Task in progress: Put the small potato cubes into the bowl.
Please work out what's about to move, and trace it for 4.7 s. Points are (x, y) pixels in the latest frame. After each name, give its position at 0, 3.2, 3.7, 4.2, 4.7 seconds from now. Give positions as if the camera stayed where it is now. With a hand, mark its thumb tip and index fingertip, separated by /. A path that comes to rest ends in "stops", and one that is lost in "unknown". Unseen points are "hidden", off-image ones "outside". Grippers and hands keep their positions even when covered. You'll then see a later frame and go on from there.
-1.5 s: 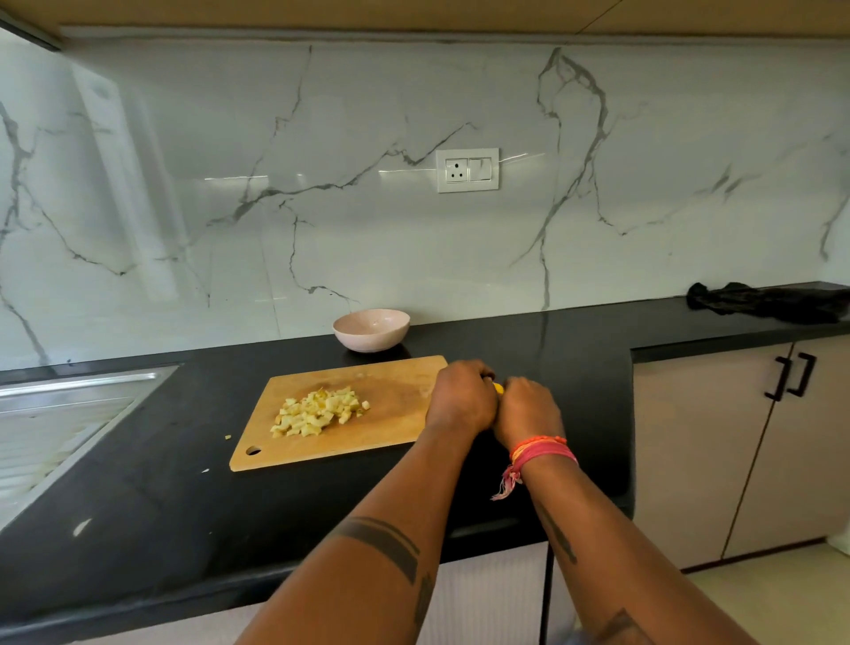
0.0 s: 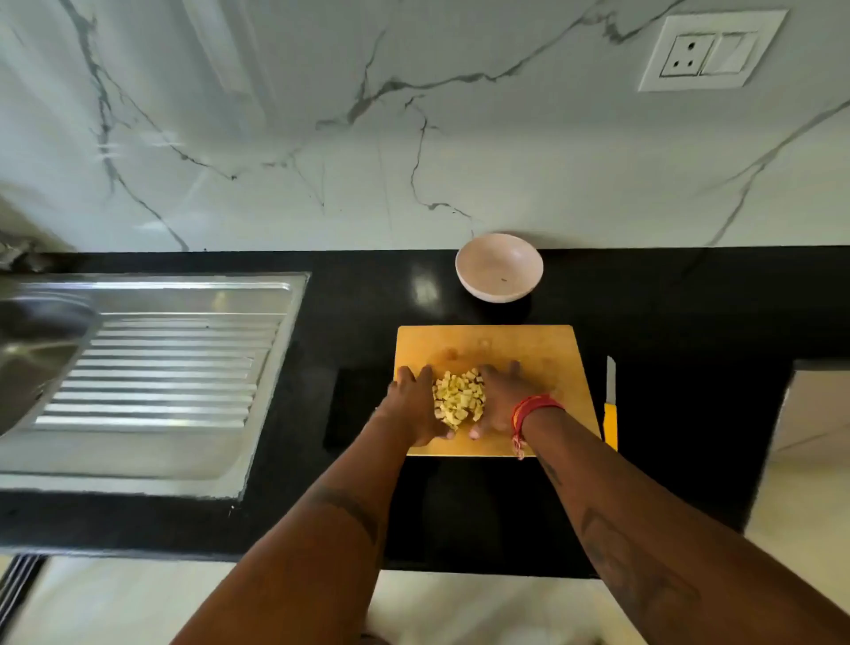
handful of potato cubes: (458, 396) (501, 267) stops
left hand: (451, 435)/(426, 367) (491, 279)/(488, 280) (453, 342)/(463, 343) (455, 371)/(464, 368) (456, 402)/(443, 366)
right hand: (472, 443)/(481, 377) (519, 281)/(516, 284) (487, 365)/(470, 357) (483, 452)/(477, 433) (481, 431)/(484, 367)

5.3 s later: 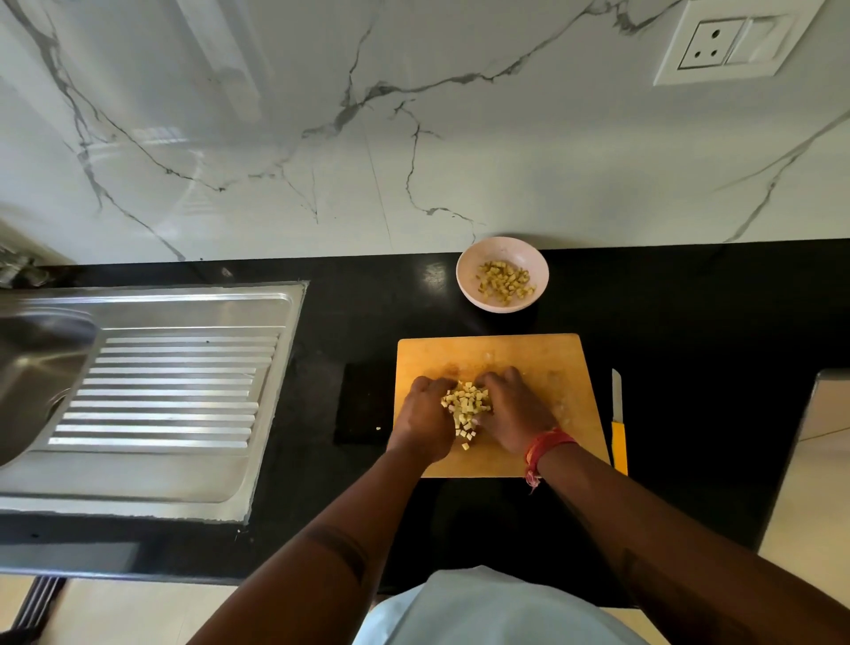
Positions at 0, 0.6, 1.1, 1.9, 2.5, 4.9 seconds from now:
handful of potato cubes: (466, 407) (447, 409) (465, 407) (466, 409) (465, 402) (509, 275)
left hand: (441, 411)/(448, 379) (402, 399)/(401, 382) (446, 401)/(439, 377) (460, 446)/(447, 379) (460, 431)/(448, 381) (485, 259)/(499, 263)
right hand: (471, 421)/(473, 387) (449, 421)/(447, 407) (475, 416)/(480, 378) (477, 448)/(465, 372) (471, 432)/(462, 374) (512, 260)/(531, 270)

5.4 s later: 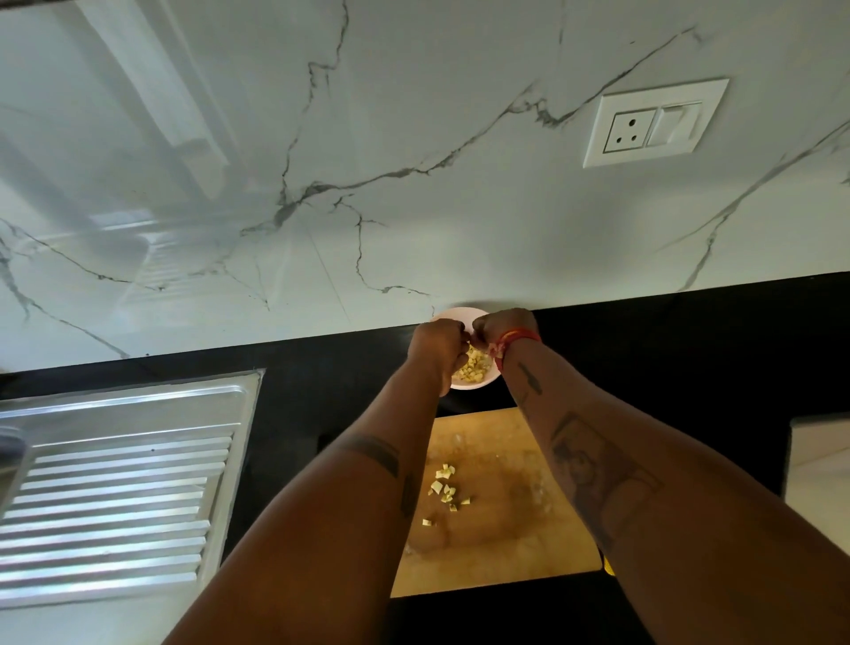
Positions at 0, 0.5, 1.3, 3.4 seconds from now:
small bunch of potato cubes: (444, 488) (444, 488) (439, 496) (467, 351)

